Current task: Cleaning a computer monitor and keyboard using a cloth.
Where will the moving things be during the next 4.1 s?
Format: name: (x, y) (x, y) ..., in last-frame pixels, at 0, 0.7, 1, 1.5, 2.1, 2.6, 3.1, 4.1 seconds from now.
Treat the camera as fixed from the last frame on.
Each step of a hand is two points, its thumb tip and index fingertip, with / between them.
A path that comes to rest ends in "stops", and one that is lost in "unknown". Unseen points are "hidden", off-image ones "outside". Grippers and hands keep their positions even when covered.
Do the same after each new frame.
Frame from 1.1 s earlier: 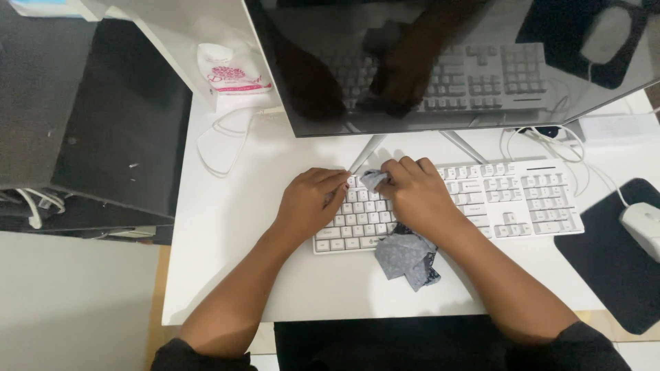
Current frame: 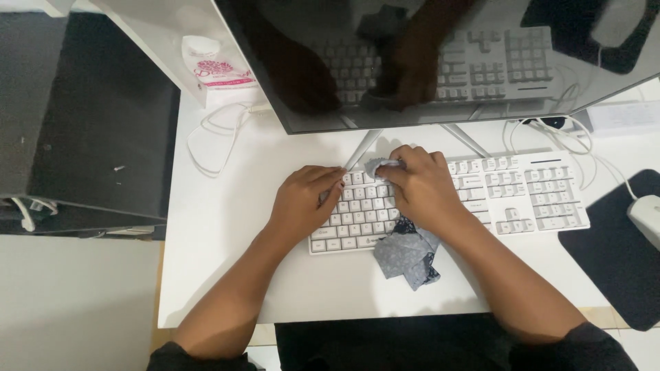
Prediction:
gray-blue patterned cloth: (405, 243) (408, 247) (409, 244) (444, 204) (435, 245) (466, 249) (464, 251) (463, 245)
left hand: (340, 183)/(346, 173) (341, 184)/(348, 174) (339, 185)/(348, 172) (363, 209)/(365, 187) stops
right hand: (398, 179)/(380, 175) (393, 182)/(384, 185) (403, 183)/(392, 185) (485, 159)/(462, 144) (451, 233)/(422, 198) (418, 183)/(403, 173) (417, 181)/(406, 181) (414, 185)/(390, 176)

